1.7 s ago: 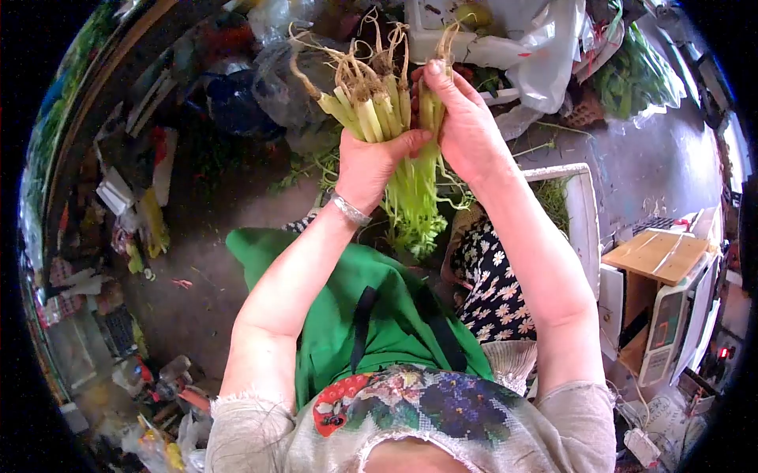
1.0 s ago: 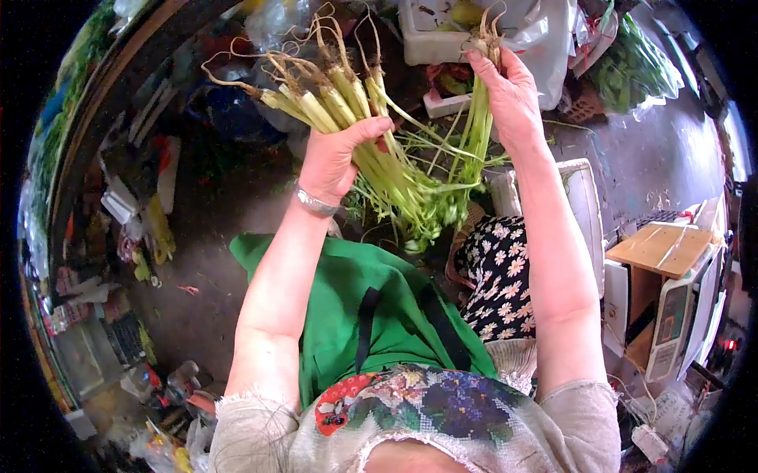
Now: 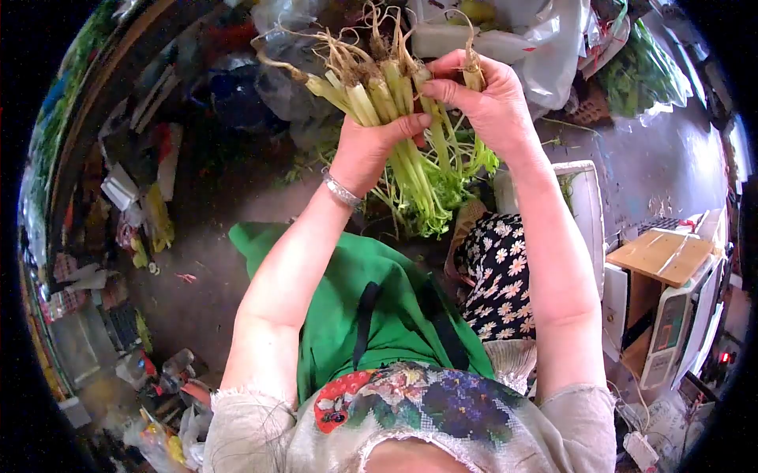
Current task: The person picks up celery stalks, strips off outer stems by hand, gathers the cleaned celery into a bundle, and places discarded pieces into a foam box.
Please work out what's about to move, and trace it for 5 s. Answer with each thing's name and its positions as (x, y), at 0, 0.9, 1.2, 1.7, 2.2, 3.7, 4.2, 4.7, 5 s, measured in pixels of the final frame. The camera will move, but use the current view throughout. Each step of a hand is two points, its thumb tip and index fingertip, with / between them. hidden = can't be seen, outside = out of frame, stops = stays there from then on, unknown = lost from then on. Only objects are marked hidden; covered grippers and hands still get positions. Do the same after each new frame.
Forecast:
bunch of celery with roots: (393, 140) (362, 133) (355, 132) (365, 138) (400, 141) (386, 157) (382, 153) (365, 154) (359, 147)
single celery stalk with root: (476, 101) (458, 104) (448, 113) (478, 118) (427, 99) hidden hidden hidden hidden
left hand: (424, 119)/(417, 98) (359, 102)/(369, 87) (356, 98)/(367, 66) (374, 118)/(373, 99) (432, 137)/(418, 106) (410, 143)/(409, 107) (399, 136)/(397, 101) (368, 126)/(376, 110) (370, 128)/(376, 103)
right hand: (427, 87)/(429, 75) (419, 109)/(415, 94) (405, 114)/(398, 111) (461, 62)/(431, 55) (445, 55)/(420, 41) (421, 92)/(421, 93) (411, 106)/(404, 92) (461, 94)/(454, 85) (442, 107)/(437, 91)

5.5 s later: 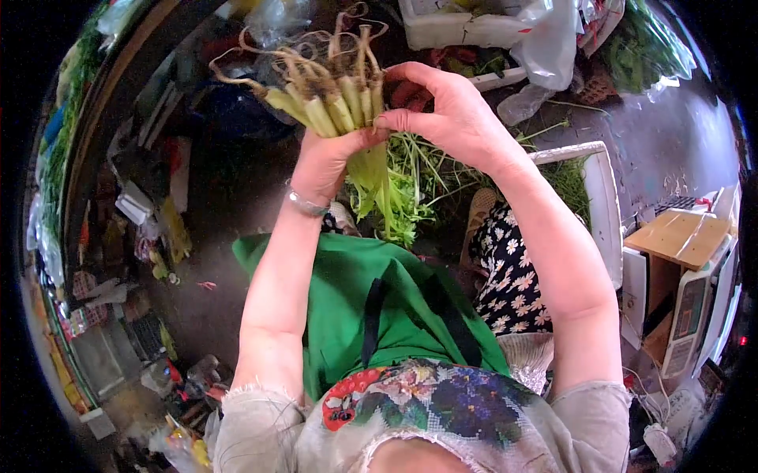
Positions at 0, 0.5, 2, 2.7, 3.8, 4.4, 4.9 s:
bunch of celery with roots: (358, 140) (359, 150) (313, 142) (208, 190) (329, 171) (350, 145) (357, 156)
thick celery stalk: hidden hidden hidden (400, 189) (382, 143) (383, 140) (385, 147)
long thin celery stem: hidden hidden hidden hidden (404, 161) (418, 135) (420, 148)
left hand: (380, 134)/(369, 99) (373, 129)/(374, 104) (300, 110)/(298, 90) (186, 172)/(178, 164) (355, 156)/(340, 125) (375, 133)/(362, 107) (380, 142)/(369, 110)
right hand: (389, 117)/(390, 84) (408, 69)/(410, 64) (361, 169)/(361, 81) (410, 196)/(407, 194) (383, 124)/(387, 114) (392, 98)/(391, 92) (385, 119)/(387, 117)

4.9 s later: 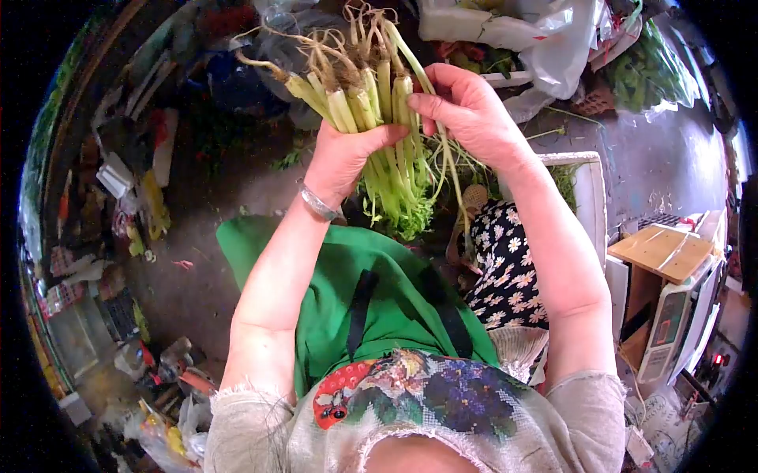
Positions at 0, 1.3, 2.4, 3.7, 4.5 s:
bunch of celery with roots: (373, 136) (375, 136) (336, 133) (299, 141) (330, 140)
long thin celery stem: (443, 136) (461, 138) (706, 231) hidden hidden
handful of loose celery stems: (423, 138) (423, 138) (423, 138) (423, 138) (513, 123)
left hand: (401, 125)/(391, 91) (406, 133)/(398, 98) (347, 100)/(326, 74) (298, 122)/(285, 101) (337, 142)/(318, 119)
right hand: (412, 102)/(412, 100) (405, 105)/(408, 97) (739, 237)/(724, 239) (459, 133)/(482, 113) (515, 140)/(511, 134)

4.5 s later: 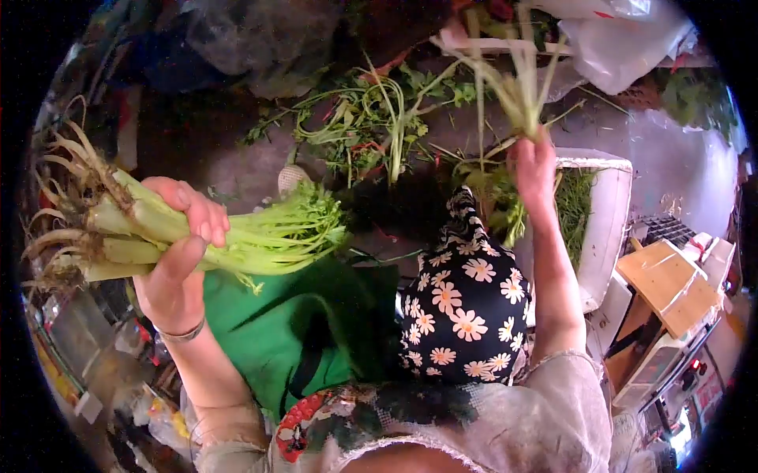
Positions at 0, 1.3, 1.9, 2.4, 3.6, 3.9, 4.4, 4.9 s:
bunch of celery with roots: (195, 236) (189, 237) (196, 208) (220, 198) (212, 215) (227, 238) (169, 206) (181, 179)
small celery stalk with root: (397, 130) (397, 130) (329, 144) (336, 151) (273, 163) (225, 166) hidden hidden
left hand: (201, 242)/(179, 199) (174, 220)/(157, 190) (232, 202)/(209, 148) (237, 174)/(218, 116) (223, 197)/(203, 129) (257, 241)/(243, 159) (95, 244)/(77, 193) (83, 218)/(75, 198)
right hand: (524, 138)/(520, 127) (407, 164)/(403, 163) (314, 165)/(324, 115) (354, 159)/(356, 108) (261, 182)/(281, 149) (236, 196)/(240, 166) (303, 234)/(289, 138) (445, 124)/(438, 104)

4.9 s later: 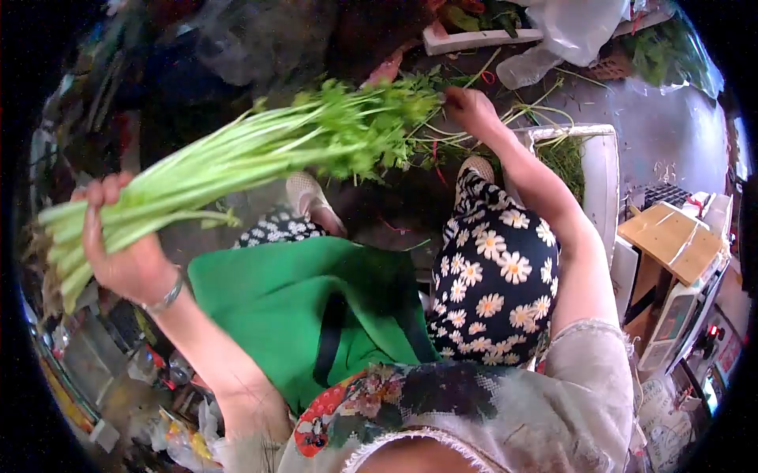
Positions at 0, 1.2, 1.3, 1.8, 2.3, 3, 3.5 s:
bunch of celery with roots: (207, 171) (202, 192) (204, 196) (236, 185) (259, 162) (270, 155) (271, 148)
few thin celery stems: (521, 116) (547, 115) (557, 151) (551, 168) stops
red rubber band: (487, 77) (487, 77) (487, 77) (487, 77) (479, 83) (540, 60) (522, 76)
clear plastic jar: (527, 67) (527, 67) (527, 67) (527, 67) (527, 67) (521, 71) (498, 83)
left hand: (96, 214)/(86, 193) (158, 183)/(150, 161) (161, 186)/(151, 162) (173, 176)/(160, 155) (197, 157)/(180, 135) (206, 145)/(186, 129) (225, 139)/(205, 110)
right hand: (450, 113)/(440, 95) (577, 151)/(579, 140) (566, 208)/(568, 210) (516, 103)/(513, 96) (484, 88)/(484, 85) (533, 60)/(534, 55) (522, 79)/(518, 73)

